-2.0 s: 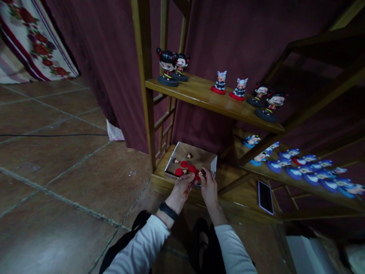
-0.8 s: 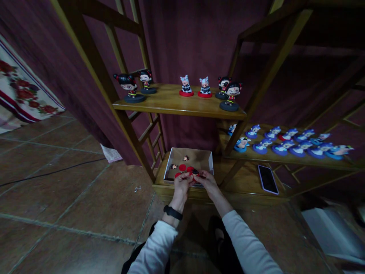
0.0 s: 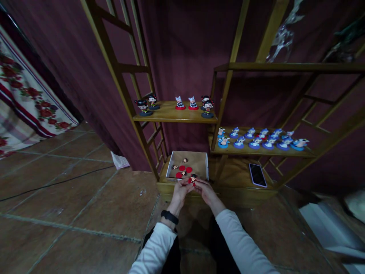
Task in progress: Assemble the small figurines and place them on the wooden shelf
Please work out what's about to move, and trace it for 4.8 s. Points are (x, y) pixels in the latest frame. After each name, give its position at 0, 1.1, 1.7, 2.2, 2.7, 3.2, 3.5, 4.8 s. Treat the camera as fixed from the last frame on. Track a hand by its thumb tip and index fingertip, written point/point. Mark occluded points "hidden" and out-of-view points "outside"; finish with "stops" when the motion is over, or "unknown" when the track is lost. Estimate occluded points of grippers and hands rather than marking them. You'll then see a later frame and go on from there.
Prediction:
small black-haired figurine: (193, 179) (198, 210) (200, 207) (199, 194) (198, 175) (199, 177) (200, 168) hidden
red round base: (191, 182) (196, 215) (196, 212) (195, 199) (199, 184) (193, 182) (198, 176) hidden
left hand: (194, 183)/(191, 179) (200, 216)/(196, 210) (208, 222)/(203, 211) (206, 209)/(204, 201) (202, 184)/(199, 173) (207, 191)/(202, 176) (211, 187)/(206, 171) unknown
right hand: (196, 182)/(194, 180) (200, 218)/(198, 209) (203, 217)/(200, 210) (203, 203)/(200, 197) (203, 182)/(199, 173) (203, 185)/(201, 178) (208, 180)/(204, 170) (222, 213)/(215, 207)

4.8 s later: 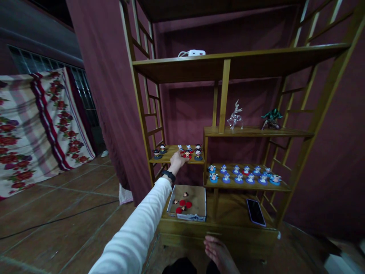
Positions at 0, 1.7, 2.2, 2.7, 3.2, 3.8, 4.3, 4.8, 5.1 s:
small black-haired figurine: (183, 209) (183, 209) (183, 209) (183, 209) (183, 209) (183, 209) (183, 209) (198, 203) (198, 202)
right hand: (212, 243)/(208, 239) (214, 245)/(210, 237) (215, 246)/(210, 237) (215, 245)/(211, 237) (213, 241)/(210, 234) (194, 204)/(194, 203) (184, 209)/(183, 207) (195, 203)/(197, 202) (196, 203)/(197, 201)

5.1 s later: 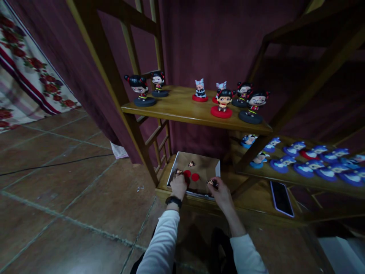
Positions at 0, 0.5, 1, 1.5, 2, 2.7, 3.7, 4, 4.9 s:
small black-haired figurine: (212, 183) (215, 180) (210, 176) stops
red round base: (185, 180) (190, 175) (196, 176) (198, 176) (199, 177) (199, 176) (204, 173) (204, 173) (203, 177)
left hand: (186, 182)/(186, 180) (190, 178)/(190, 176) (194, 174)/(196, 175) (196, 175)/(196, 175) (199, 176)/(197, 175) (200, 176)/(199, 175) (206, 183)/(206, 176) (206, 185)/(208, 177) (204, 177)/(201, 177)
right hand: (209, 184)/(210, 181) (211, 182)/(211, 178) (210, 178)/(209, 173) (205, 178)/(204, 172) (204, 179)/(204, 173) (204, 179)/(204, 173) (208, 179)/(209, 173) (207, 179)/(209, 174) (206, 180)/(205, 175)

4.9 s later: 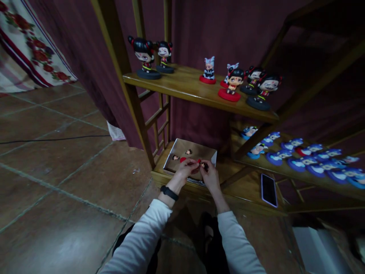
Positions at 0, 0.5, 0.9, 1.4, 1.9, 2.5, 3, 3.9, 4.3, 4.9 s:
red round base: (198, 164) (197, 166) (192, 161) (194, 164) (194, 164) (186, 173) (196, 172) stops
left hand: (200, 164)/(197, 164) (197, 162)/(197, 164) (190, 158)/(192, 161) (195, 163)/(193, 163) (197, 165)/(193, 164) (188, 173)/(185, 174) (195, 174)/(193, 172) (196, 171)/(195, 173) stops
right hand: (202, 167)/(201, 162) (202, 168)/(199, 163) (203, 166)/(202, 162) (204, 165)/(204, 162) (207, 166)/(207, 164) (208, 171)/(207, 167) (202, 173)/(203, 166) (200, 172)/(200, 165) stops

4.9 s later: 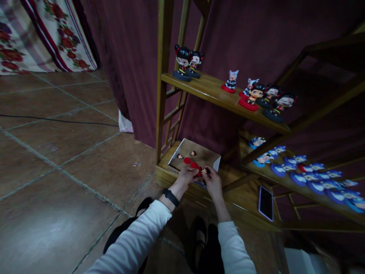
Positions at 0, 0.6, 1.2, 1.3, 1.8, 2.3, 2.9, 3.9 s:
small black-haired figurine: (205, 171) (205, 172) (203, 172) (201, 170) (200, 168) (200, 170) (201, 181) (214, 246)
red round base: (198, 172) (199, 173) (198, 174) (197, 175) (198, 173) (198, 174) (197, 185) (215, 236)
left hand: (202, 169)/(200, 172) (201, 169)/(198, 172) (200, 171)/(198, 172) (200, 171)/(198, 172) (199, 171)/(197, 170) (199, 171)/(196, 170) (202, 183)/(201, 178) (202, 253)/(216, 237)
right hand: (204, 173)/(204, 167) (204, 173)/(204, 167) (202, 174)/(201, 166) (202, 173)/(202, 164) (203, 171)/(202, 166) (203, 173)/(203, 166) (203, 186)/(203, 179) (210, 239)/(215, 225)

